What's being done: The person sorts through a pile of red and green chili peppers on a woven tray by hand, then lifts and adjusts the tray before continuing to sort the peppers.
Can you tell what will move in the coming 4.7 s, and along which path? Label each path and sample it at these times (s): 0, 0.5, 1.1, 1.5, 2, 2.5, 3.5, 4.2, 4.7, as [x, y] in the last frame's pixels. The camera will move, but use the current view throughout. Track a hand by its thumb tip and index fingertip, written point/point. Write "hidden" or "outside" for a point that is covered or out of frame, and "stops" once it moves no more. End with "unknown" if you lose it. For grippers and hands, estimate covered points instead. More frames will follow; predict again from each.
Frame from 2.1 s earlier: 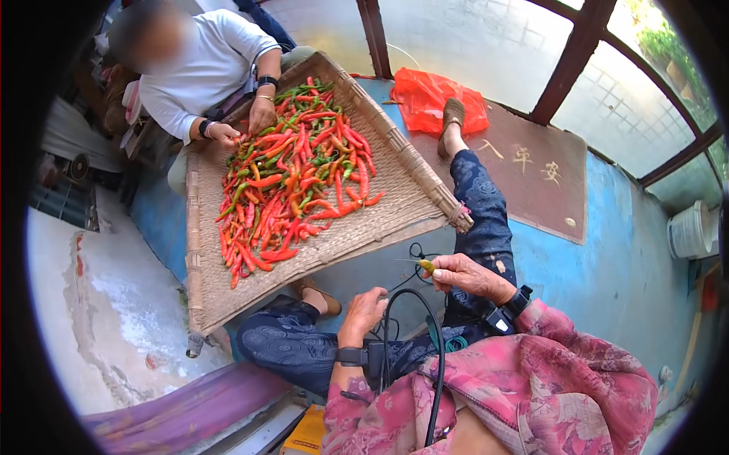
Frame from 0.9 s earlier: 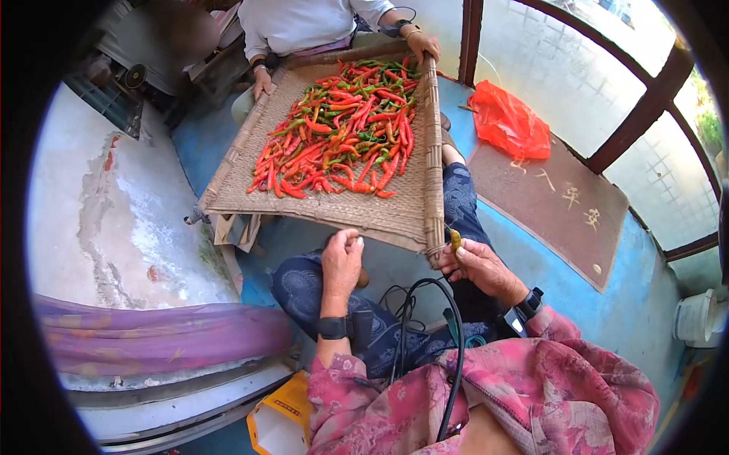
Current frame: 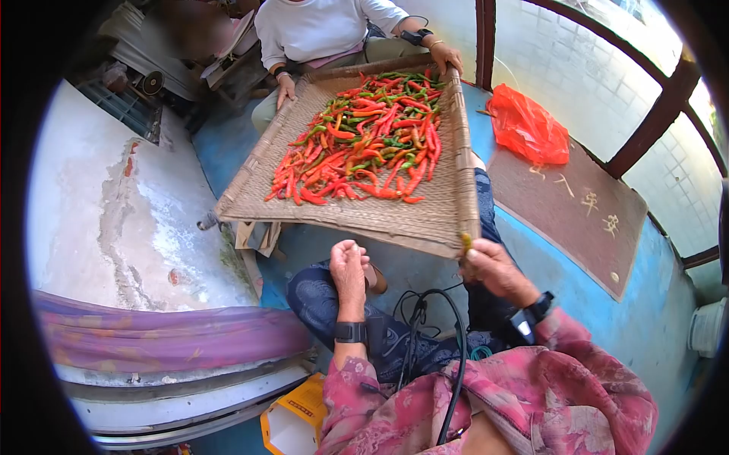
woven tray: [359, 154] [378, 160] [374, 178] [383, 166] [383, 177] [373, 152] [379, 148] [381, 160] [381, 160]
small yellow-green chili pepper: [466, 241] [533, 210] [545, 161] [509, 237] [492, 274] [515, 243] [538, 112] [476, 58] [462, 62]
left hand: [353, 244]/[354, 243] [249, 248]/[233, 244] [269, 303]/[258, 303] [225, 244]/[216, 236] [301, 238]/[294, 231] [255, 249]/[245, 240] [264, 282]/[250, 268] [468, 136]/[468, 116] [404, 131]/[411, 125]
right hand: [470, 253]/[461, 256] [529, 217]/[520, 221] [544, 177]/[536, 181] [523, 240]/[521, 248] [507, 268]/[507, 276] [523, 249]/[516, 254] [541, 125]/[544, 126] [476, 65]/[467, 67] [467, 69]/[460, 75]

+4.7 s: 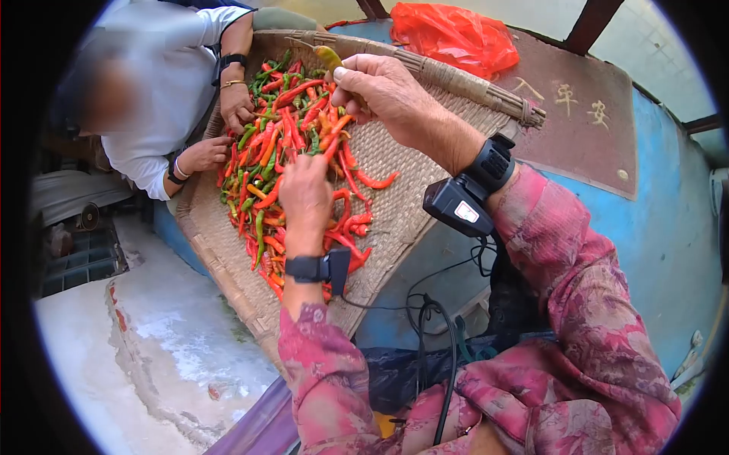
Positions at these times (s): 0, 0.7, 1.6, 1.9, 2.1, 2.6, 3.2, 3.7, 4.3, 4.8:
small yellow-green chili pepper: [328, 57] [287, 190] [349, 169] stops
long red chili pepper: hidden hidden [329, 86] [357, 101] [375, 112] stops
yellow-orange chili pepper: hidden hidden hidden hidden hidden hidden [325, 188] [245, 265] hidden hidden
curved orange chili pepper: hidden hidden hidden hidden hidden hidden hidden hidden [298, 147] [330, 128]
left hand: [318, 179]/[320, 169] [287, 226]/[294, 225] [366, 188]/[374, 172] [350, 204]/[347, 200] [291, 226]/[291, 223] [306, 229]/[301, 221] [328, 214]/[317, 212] [256, 263]/[259, 253] [297, 263]/[288, 256] [317, 235]/[307, 226]
right hand: [335, 73]/[332, 86] [308, 195]/[310, 193] [309, 115]/[339, 104] [327, 102]/[333, 83] [311, 187]/[307, 173] [322, 124]/[335, 114] [334, 146]/[341, 143] [310, 200]/[305, 193] [289, 159]/[298, 166] [303, 202]/[311, 205]

